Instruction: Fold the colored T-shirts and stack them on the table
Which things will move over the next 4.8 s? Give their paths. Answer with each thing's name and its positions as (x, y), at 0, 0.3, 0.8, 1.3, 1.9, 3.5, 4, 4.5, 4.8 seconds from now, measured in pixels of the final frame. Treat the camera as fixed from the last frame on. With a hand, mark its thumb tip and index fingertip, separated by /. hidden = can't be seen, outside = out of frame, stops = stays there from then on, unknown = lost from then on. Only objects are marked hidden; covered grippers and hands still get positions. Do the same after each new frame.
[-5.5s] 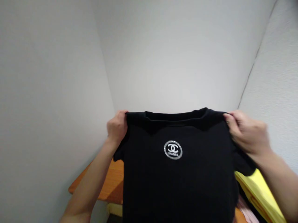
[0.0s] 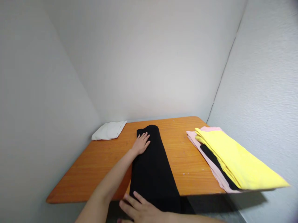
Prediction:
black T-shirt with white logo: (152, 162) (152, 162) (153, 169) (152, 169) (152, 181) (254, 156) (210, 143) stops
white T-shirt: (109, 130) (109, 130) (109, 130) (109, 130) (109, 130) (109, 130) (112, 131) (142, 155) (147, 162)
left hand: (150, 143)/(150, 137) (133, 181)/(145, 170) (134, 201)/(131, 207) (126, 212)/(125, 218) (130, 215)/(138, 215) (183, 138)/(179, 134) (124, 136)/(121, 135) (132, 151)/(131, 148) (128, 147)/(128, 147)
right hand: outside (183, 220)/(168, 202) (174, 177)/(167, 165) (170, 180)/(164, 164) (184, 218)/(172, 214) (235, 154)/(232, 143) unknown

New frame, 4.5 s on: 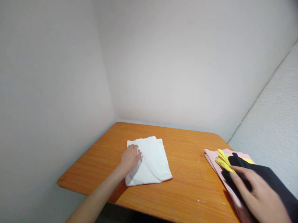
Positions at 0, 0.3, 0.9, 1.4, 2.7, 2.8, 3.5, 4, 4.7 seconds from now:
white T-shirt: (149, 161) (153, 170) (156, 193) (162, 205) outside (174, 200) (161, 166) stops
left hand: (140, 154)/(139, 151) (136, 149)/(136, 148) (142, 151)/(139, 155) (163, 169)/(159, 173) (91, 123)/(86, 120) (111, 116)/(108, 114) (143, 143)/(140, 137) (156, 150)/(159, 142) outside
right hand: (235, 178)/(232, 171) (168, 162)/(170, 164) (165, 164)/(168, 171) (161, 161)/(162, 166) (263, 146)/(260, 147) (228, 130)/(228, 132) unknown

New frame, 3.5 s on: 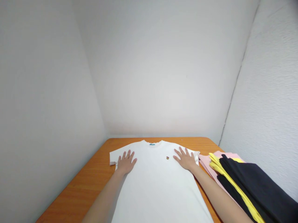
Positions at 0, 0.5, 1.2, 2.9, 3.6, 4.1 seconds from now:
white T-shirt: (156, 183) (156, 183) (156, 187) (141, 193) (144, 184) (147, 189)
left hand: (136, 160)/(133, 153) (150, 166)/(152, 156) outside outside (120, 151)/(118, 151) (131, 142)/(129, 140)

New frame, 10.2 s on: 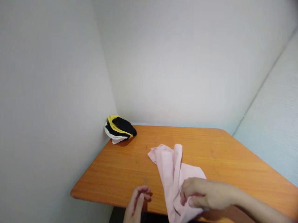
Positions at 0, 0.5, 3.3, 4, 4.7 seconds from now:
pink T-shirt: (176, 177) (199, 204) outside (173, 166) (173, 166)
right hand: (191, 203)/(186, 206) (203, 188)/(209, 192) outside (191, 141)/(192, 135) (209, 173)/(207, 158)

